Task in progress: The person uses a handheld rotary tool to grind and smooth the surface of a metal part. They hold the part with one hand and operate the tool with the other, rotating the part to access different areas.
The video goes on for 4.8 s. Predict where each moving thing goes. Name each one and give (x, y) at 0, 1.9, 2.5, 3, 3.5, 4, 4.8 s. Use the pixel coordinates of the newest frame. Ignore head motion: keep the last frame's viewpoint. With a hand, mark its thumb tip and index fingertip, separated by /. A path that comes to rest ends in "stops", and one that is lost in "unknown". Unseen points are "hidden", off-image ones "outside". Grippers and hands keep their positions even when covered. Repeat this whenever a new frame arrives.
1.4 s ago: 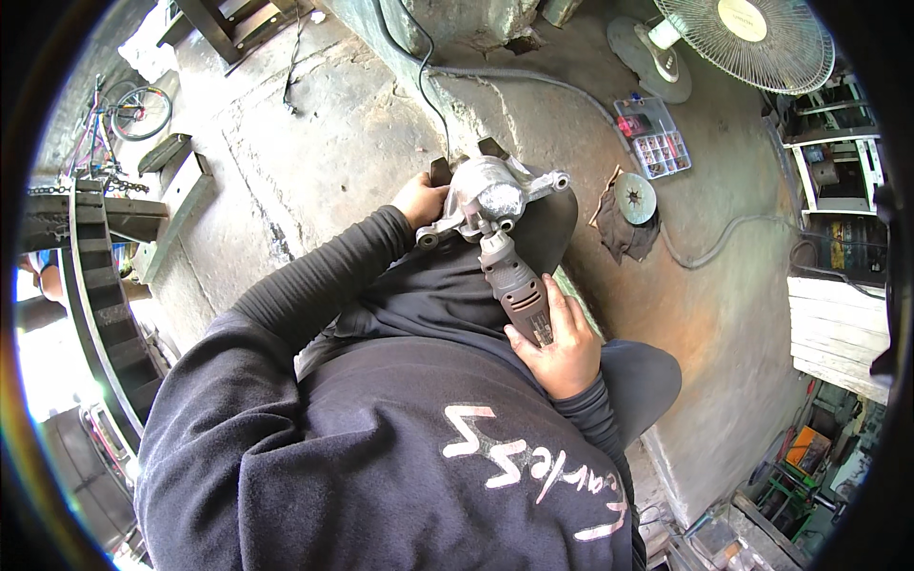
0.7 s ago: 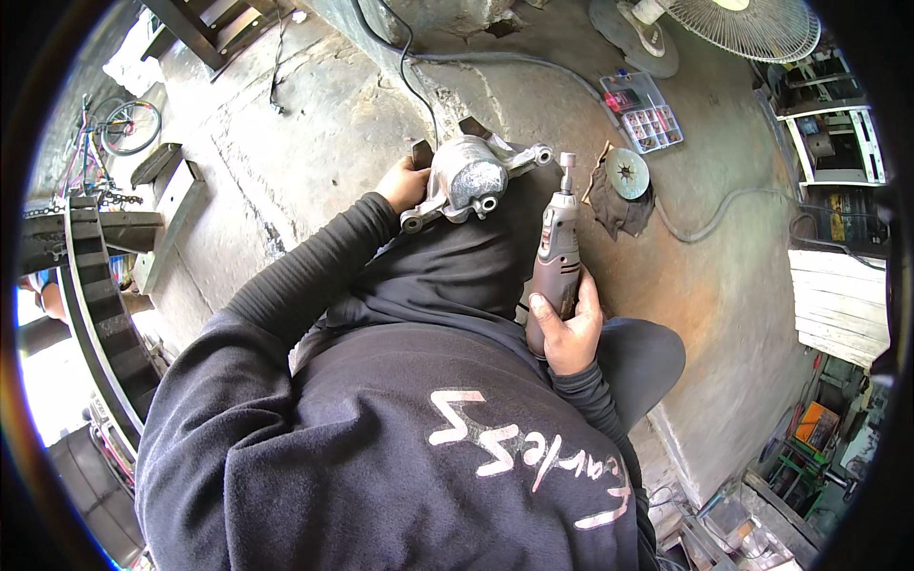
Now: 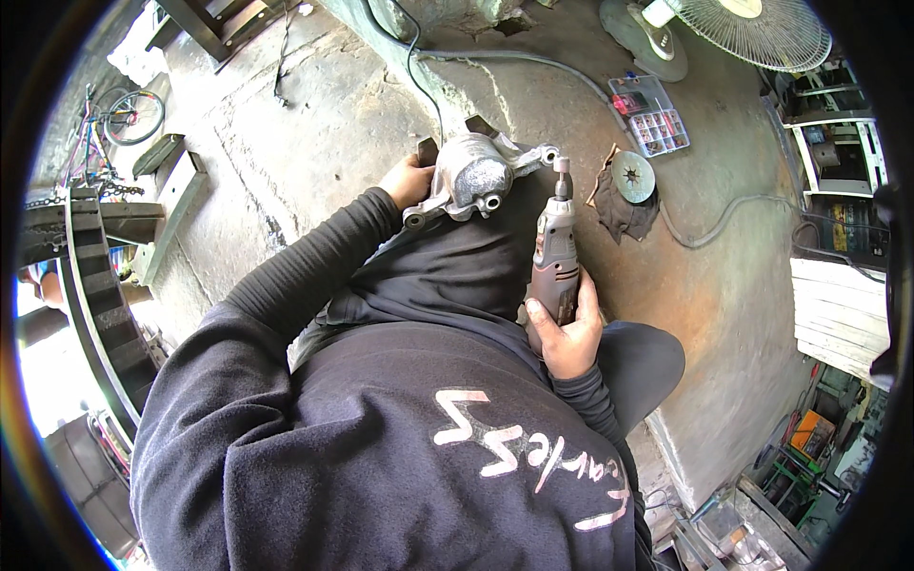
silver metal brake caliper: (474, 173) (458, 196) (462, 215) (476, 199) (490, 193) (472, 217) (495, 236)
gray and orange rotary tool: (554, 268) (631, 204) (627, 257) (623, 264) (620, 274) (616, 304) (594, 343)
left hand: (446, 165)/(446, 162) (428, 191)/(441, 185) (417, 205)/(434, 213) (397, 155)/(440, 177) (427, 123)/(454, 149) (520, 125)/(509, 174) (554, 165)/(537, 209)
right hand: (530, 300)/(566, 259) (634, 224)/(593, 176) (632, 300)/(598, 222) (627, 312)/(594, 226) (608, 343)/(581, 242) (587, 369)/(618, 287) (591, 384)/(628, 320)

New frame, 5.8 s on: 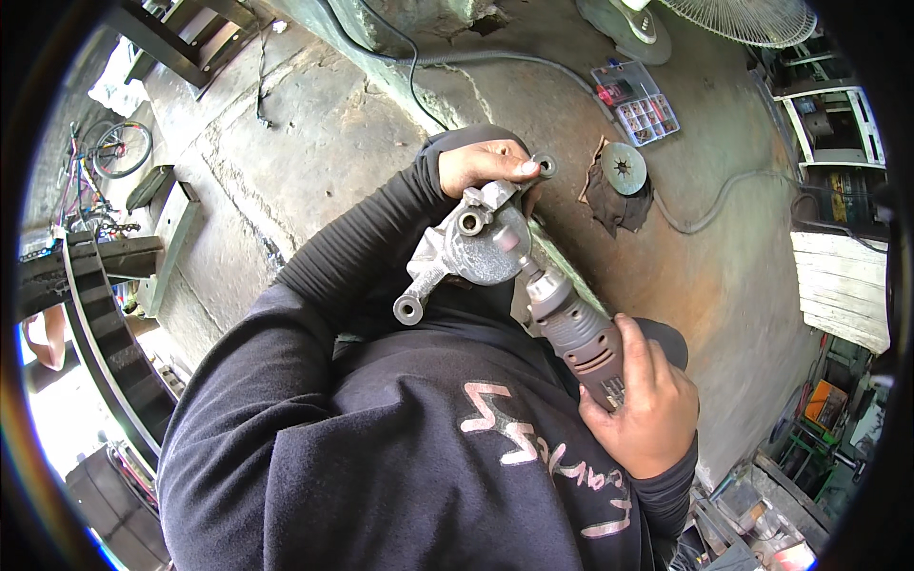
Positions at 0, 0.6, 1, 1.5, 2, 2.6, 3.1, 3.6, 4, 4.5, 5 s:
silver metal brake caliper: (477, 241) (479, 245) (477, 242) (478, 243) (481, 244) (483, 244) (483, 243) (494, 241) (494, 241) (495, 237) (505, 245)
left hand: (531, 170)/(526, 209) (535, 179)/(527, 211) (533, 177)/(528, 208) (534, 180)/(528, 208) (535, 181)/(530, 208) (539, 182)/(528, 215) (537, 179)/(528, 214) (546, 173)/(530, 214) (546, 171)/(530, 217) (544, 167)/(529, 208) (561, 185)/(539, 220)
right hand: (593, 393)/(628, 312) (586, 401)/(619, 318) (584, 401)/(618, 319) (587, 401)/(619, 317) (595, 404)/(620, 315) (604, 407)/(623, 318) (602, 408)/(621, 321) (592, 397)/(619, 310) (581, 387)/(614, 297) (582, 399)/(612, 318) (584, 405)/(610, 321)

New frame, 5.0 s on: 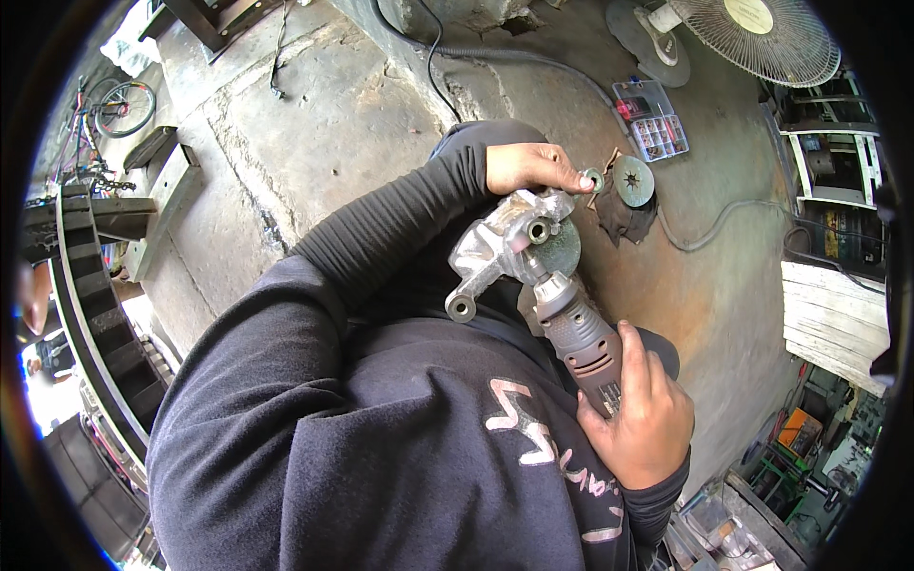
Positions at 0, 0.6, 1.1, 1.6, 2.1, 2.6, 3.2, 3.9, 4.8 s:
silver metal brake caliper: (526, 240) (522, 234) (516, 223) (519, 225) (520, 224) (521, 226) (521, 224) (518, 220) (517, 217)
gray and orange rotary tool: (584, 340) (582, 353) (552, 347) (550, 347) (543, 352) (542, 359) (535, 364) (542, 360) (546, 361)
left hand: (588, 188)/(559, 219) (586, 175)/(549, 203) (574, 159)/(552, 201) (576, 163)/(553, 201) (577, 161)/(555, 199) (579, 164)/(556, 200) (578, 161)/(558, 200) (574, 158)/(556, 197) (572, 150)/(556, 191)
right hand: (591, 402)/(625, 321) (584, 412)/(621, 333) (562, 404)/(588, 324) (569, 411)/(585, 325) (559, 413)/(578, 327) (557, 417)/(573, 333) (558, 418)/(572, 331) (557, 419)/(570, 333) (559, 418)/(580, 331)

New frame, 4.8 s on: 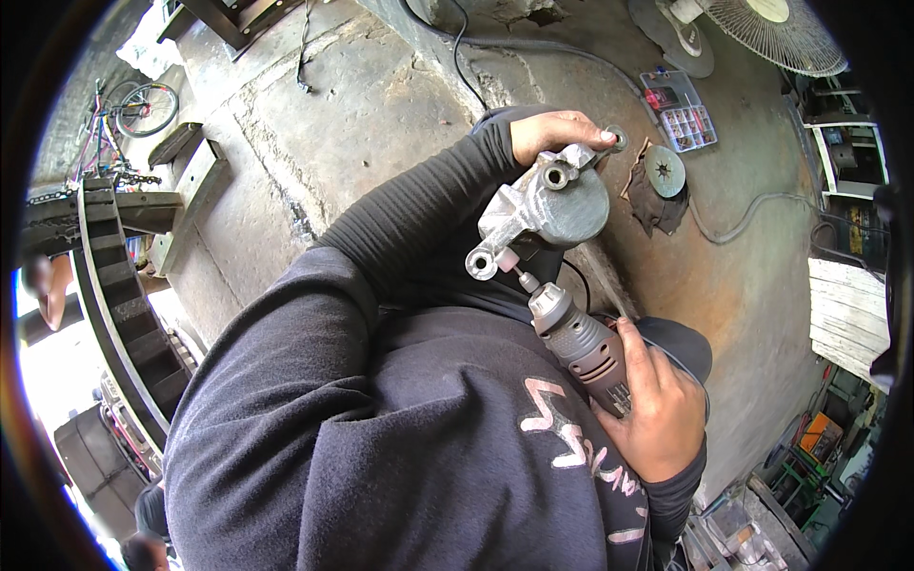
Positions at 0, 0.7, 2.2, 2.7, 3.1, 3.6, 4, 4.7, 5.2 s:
left hand: (608, 133)/(592, 176) (616, 142)/(593, 183) (617, 144)/(595, 184) (615, 140)/(594, 179) (614, 142)/(592, 180) (615, 143)/(593, 183) (616, 145)/(594, 182) (618, 146)/(594, 182) (621, 152)/(597, 186)

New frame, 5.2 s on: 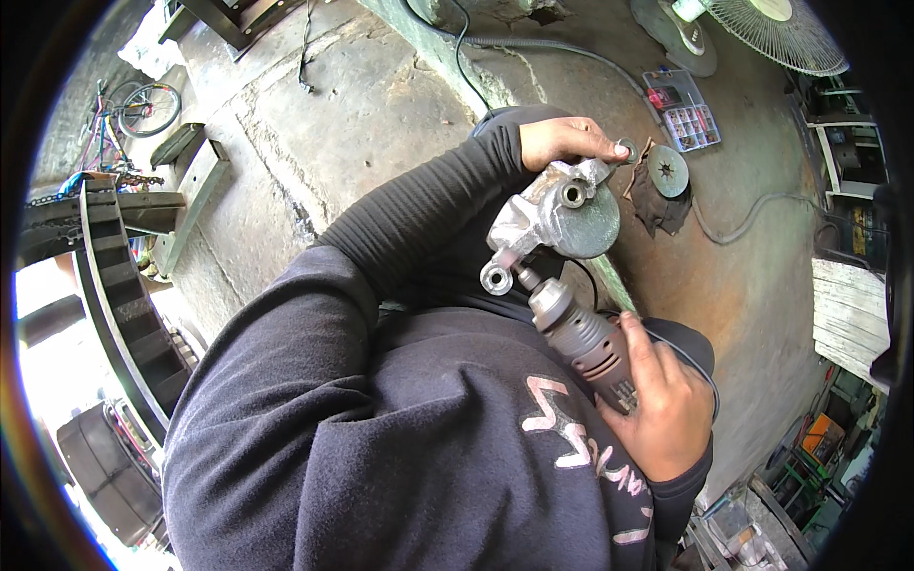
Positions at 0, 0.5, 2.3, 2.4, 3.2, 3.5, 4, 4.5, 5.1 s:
silver metal brake caliper: (567, 213) (568, 213) (515, 174) (514, 171) (594, 175) (677, 256) (654, 360) (629, 335) (606, 325)
gray and orange rotary tool: (588, 341) (592, 339) (583, 301) (581, 302) (675, 292) (693, 308) (694, 335) (670, 337) (672, 350)
left hand: (623, 152)/(599, 186) (623, 153)/(599, 187) (560, 98)/(567, 148) (560, 96)/(566, 148) (617, 160)/(657, 168) (717, 273)/(715, 304) (741, 334)/(689, 400) (724, 304)/(682, 358) (705, 298)/(663, 357)
right hand: (607, 397)/(633, 304) (605, 400)/(633, 306) (581, 335)/(617, 261) (580, 339)/(614, 265) (657, 294)/(677, 277) (680, 312)/(690, 295) (712, 332)/(695, 300) (715, 332)/(680, 309) (717, 340)/(680, 328)

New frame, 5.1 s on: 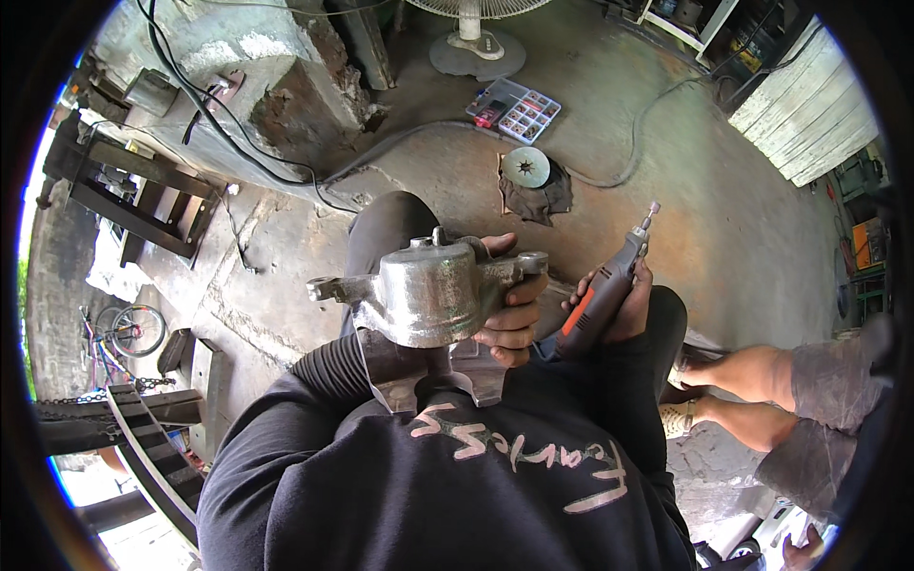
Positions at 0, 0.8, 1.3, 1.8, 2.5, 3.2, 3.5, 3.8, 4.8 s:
silver metal brake caliper: (430, 307) (400, 340) (411, 338) (418, 302) (345, 330) (390, 349) (384, 347) (379, 347) (370, 347)
gray and orange rotary tool: (604, 297) (606, 323) (611, 322) (600, 313) (505, 295) (503, 293) (511, 294) stops
left hand: (515, 233)/(502, 300) (474, 244)/(501, 299) (486, 242)/(531, 293) (485, 226)/(506, 278) (378, 225)/(410, 252) (391, 262)/(425, 276) (387, 257)/(421, 269) (384, 263)/(432, 272) (377, 262)/(406, 290)
right hand: (641, 257)/(595, 274) (605, 362)/(586, 302) (631, 350)/(589, 301) (598, 355)/(589, 288) (478, 324)/(522, 275) (473, 322)/(525, 269) (478, 324)/(531, 275) stops

